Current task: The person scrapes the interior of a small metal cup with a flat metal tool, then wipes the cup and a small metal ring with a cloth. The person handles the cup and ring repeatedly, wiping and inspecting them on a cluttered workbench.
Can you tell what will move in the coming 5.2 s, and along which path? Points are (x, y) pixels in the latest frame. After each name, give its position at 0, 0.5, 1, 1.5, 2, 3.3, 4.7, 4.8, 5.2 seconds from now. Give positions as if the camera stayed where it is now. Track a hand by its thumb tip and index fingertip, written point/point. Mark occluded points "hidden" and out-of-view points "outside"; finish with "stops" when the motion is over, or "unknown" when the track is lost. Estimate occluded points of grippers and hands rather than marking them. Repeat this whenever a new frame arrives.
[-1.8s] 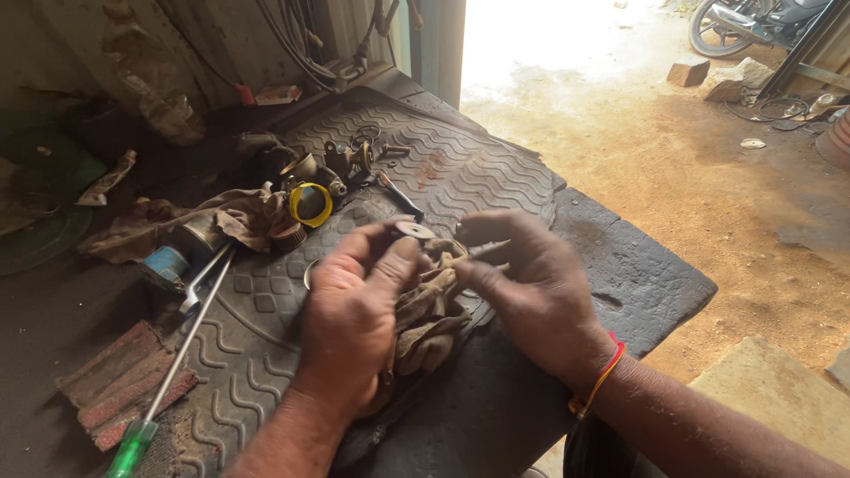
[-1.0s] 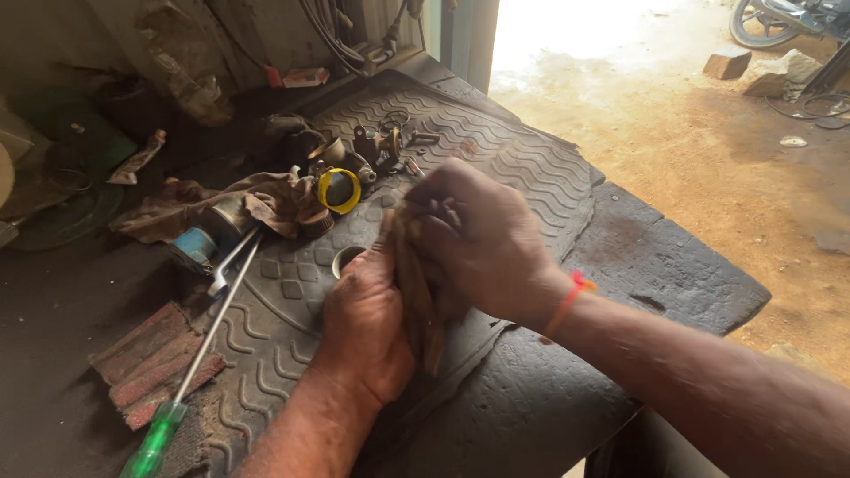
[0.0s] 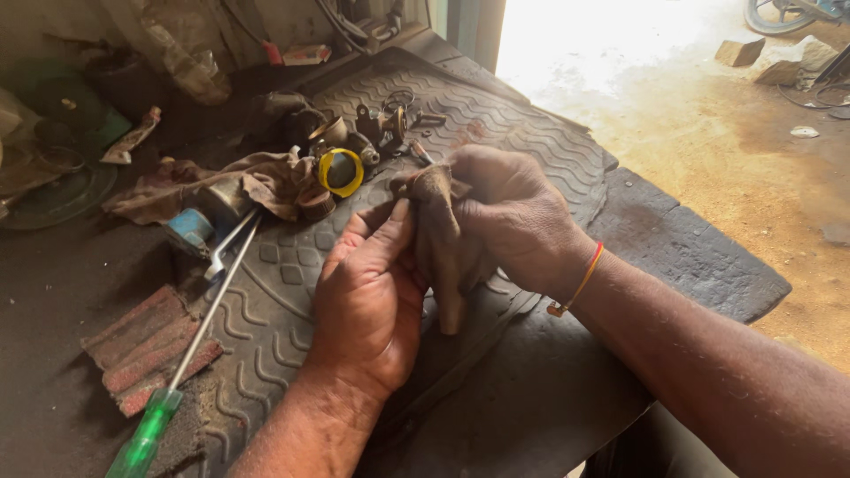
brown wiping cloth: (441, 239) (446, 208) (469, 231) (453, 233) (489, 212) (466, 254) (481, 211) (455, 278) (473, 226)
small dark cylindrical part with centre hole: (419, 220) (416, 219) (415, 223) (410, 215) (405, 209) (424, 204) (419, 214) (412, 209) (399, 196)
left hand: (392, 208)/(407, 196) (390, 210)/(411, 208) (383, 203)/(411, 213) (407, 198)/(437, 214) (386, 211)/(395, 187) (416, 214)/(426, 199) (388, 196)/(418, 209) (389, 199)/(417, 204) (367, 180)/(401, 189)
right hand: (450, 205)/(440, 194) (437, 205)/(426, 173) (465, 165)/(457, 157) (437, 200)/(435, 191) (512, 153)/(494, 128) (432, 196)/(423, 185) (503, 136)/(462, 136) (435, 200)/(409, 180) (482, 140)/(464, 133)

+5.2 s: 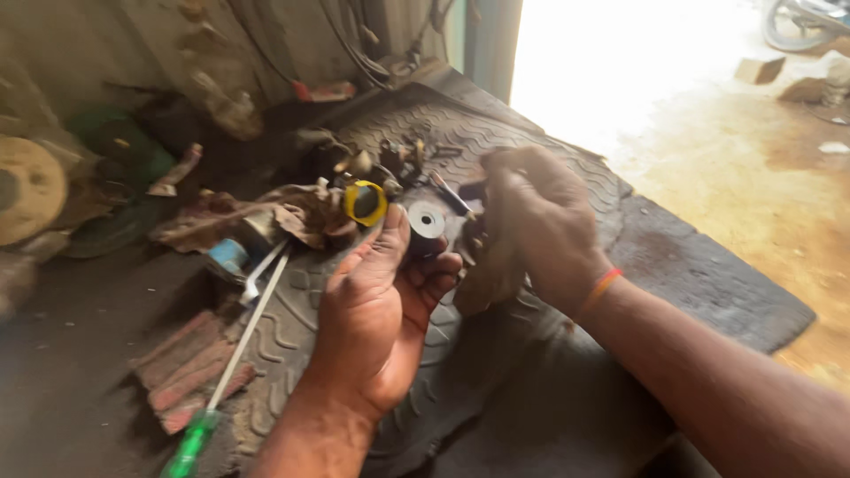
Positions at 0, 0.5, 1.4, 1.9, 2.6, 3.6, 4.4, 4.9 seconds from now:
brown wiping cloth: (494, 252) (493, 246) (425, 173) (412, 236) (323, 232) (354, 281) (376, 271) (384, 283)
small dark cylindrical part with centre hole: (425, 227) (410, 210) (374, 203) (354, 199) (159, 107) (288, 186) (327, 232) (338, 234)
left hand: (396, 213)/(427, 221) (391, 214)/(400, 201) (375, 205)/(385, 189) (358, 203)/(372, 184) (233, 165)/(239, 157) (296, 183)/(288, 174) (361, 229)/(331, 215) (373, 239)/(339, 207)
right hand: (501, 172)/(484, 166) (503, 162)/(493, 152) (461, 17)/(420, 29) (417, 113)/(402, 132) (350, 181)/(330, 179) (356, 237)/(347, 180) (356, 229)/(344, 209) (346, 213)/(352, 210)

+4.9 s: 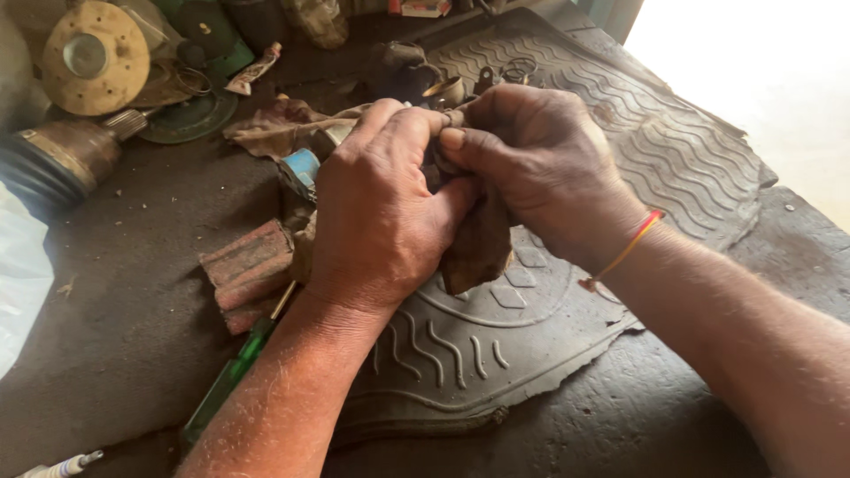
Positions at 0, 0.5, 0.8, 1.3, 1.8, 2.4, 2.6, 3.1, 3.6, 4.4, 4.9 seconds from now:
brown wiping cloth: (475, 232) (488, 241) (486, 240) (467, 203) (491, 218) (493, 214) (500, 212) (488, 191) (494, 188) (468, 180) (468, 187)
small dark cylindrical part with centre hole: (437, 166) (452, 171) (459, 163) (438, 141) hidden hidden hidden hidden (454, 131) hidden hidden
left hand: (476, 180)/(446, 134) (476, 180)/(452, 141) (482, 177)/(459, 138) (427, 117)/(459, 147) (430, 128)/(461, 153) (444, 126)/(472, 161) (469, 137)/(481, 172) (433, 124)/(451, 147) (432, 123)/(456, 133) (449, 147)/(437, 130) (447, 135)/(430, 113)
right hand: (451, 143)/(454, 142) (451, 152)/(442, 140) (476, 112)/(470, 130) (450, 164)/(440, 122) (460, 137)/(452, 119) (466, 107)/(472, 107) (469, 103)/(470, 106) (454, 128)/(445, 116) (509, 78)/(489, 79) (469, 118)/(458, 125) (471, 113)/(463, 108)

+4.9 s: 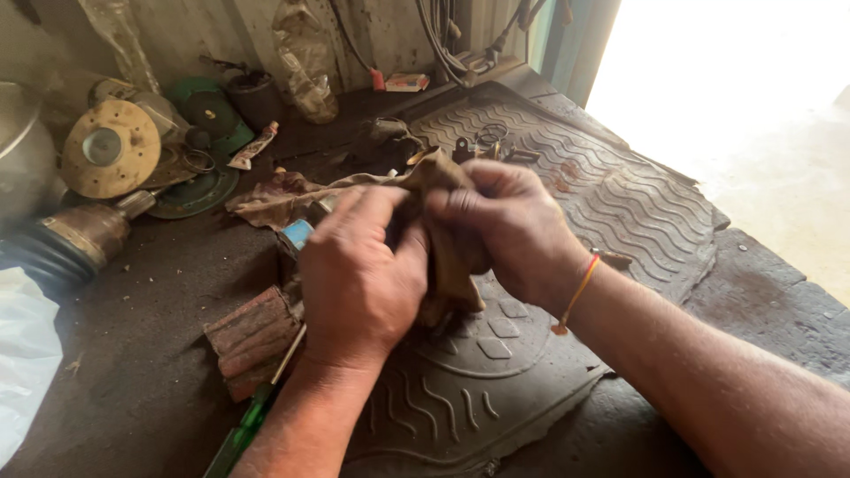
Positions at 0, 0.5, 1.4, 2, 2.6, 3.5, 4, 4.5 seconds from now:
brown wiping cloth: (445, 246) (345, 236) (328, 260) stops
small dark cylindrical part with centre hole: hidden (278, 153) (629, 261) (691, 253) (725, 265) (705, 280) (699, 278) (693, 277)
small metal cup: hidden (431, 284) (702, 290) (715, 281) (697, 276) (701, 282) (695, 281) (687, 279)
left hand: (418, 214)/(402, 197) (294, 153)/(276, 152) (638, 275)/(627, 254) (692, 259)/(677, 229) (700, 309)/(686, 197) (695, 310)/(679, 192) (696, 315)/(674, 192) (686, 304)/(657, 195)
right hand: (438, 192)/(432, 187) (396, 216)/(375, 203) (698, 309)/(688, 235) (718, 309)/(737, 231) (721, 293)/(730, 245) (761, 283)/(760, 249) (741, 303)/(704, 280) (717, 302)/(713, 241)

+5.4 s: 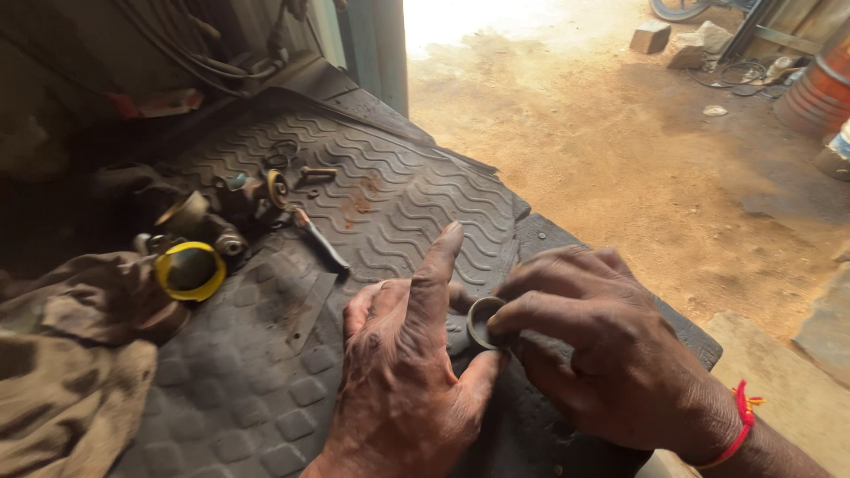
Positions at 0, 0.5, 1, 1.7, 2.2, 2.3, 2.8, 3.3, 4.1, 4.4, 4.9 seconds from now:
brown wiping cloth: (69, 385) (69, 385) (69, 385) (69, 385) (69, 385) (69, 385) (69, 385) (134, 296) (539, 292) (580, 326) (310, 440)
small metal cup: (487, 324) (499, 353) (499, 353) (482, 350) (473, 266) (462, 274) (450, 278) stops
small brass piece: (411, 327) (411, 327) (403, 301) (299, 370) (278, 342) (265, 336) outside outside (130, 320) (170, 320) (120, 334)
left hand: (499, 359)/(449, 224) (294, 331)/(275, 286) (251, 364)/(240, 327) (284, 380)/(285, 352) (265, 357)/(258, 328) (241, 350)/(240, 324) outside outside (59, 350)/(98, 345) (107, 341)/(141, 336) (54, 349)/(100, 344)
right hand: (519, 350)/(498, 328) (527, 317)/(527, 302) (437, 288)/(444, 293) (470, 376)/(435, 305) (454, 279)/(443, 236) (436, 299)/(426, 242) (96, 469)/(65, 419) outside (564, 333)/(526, 339) (573, 343)/(559, 340) outside

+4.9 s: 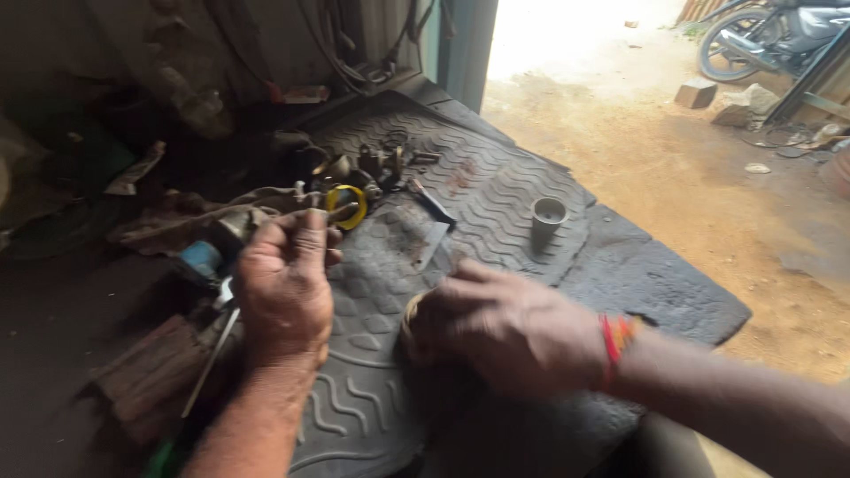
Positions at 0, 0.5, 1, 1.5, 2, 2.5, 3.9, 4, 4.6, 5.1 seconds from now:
brown wiping cloth: (425, 329) (370, 286) (437, 208) (366, 253) (656, 253) (413, 242) (389, 252) stops
small brass piece: (341, 214) (327, 207) (341, 217) (353, 208) (398, 235) hidden (481, 278) stops
flat metal blade: (429, 246) (429, 246) (429, 246) (429, 246) (429, 246) (429, 246) (546, 263) (543, 269) (493, 277) (493, 267)
left hand: (316, 210)/(329, 218) (302, 207)/(316, 224) (328, 217)/(329, 215) (340, 217)/(335, 208) (392, 237)/(387, 231) (379, 226)/(369, 221) (486, 302)/(467, 281) (486, 301)/(469, 280) (489, 294)/(471, 290) (487, 293)/(470, 290)
right hand: (463, 352)/(429, 353) (389, 299)/(361, 300) (436, 227)/(439, 220) (384, 288)/(351, 275) (651, 274)/(627, 254) (444, 283)/(397, 257) (562, 272)/(567, 269) (561, 273)/(564, 269) (514, 282)/(517, 280) (509, 276)/(518, 271)

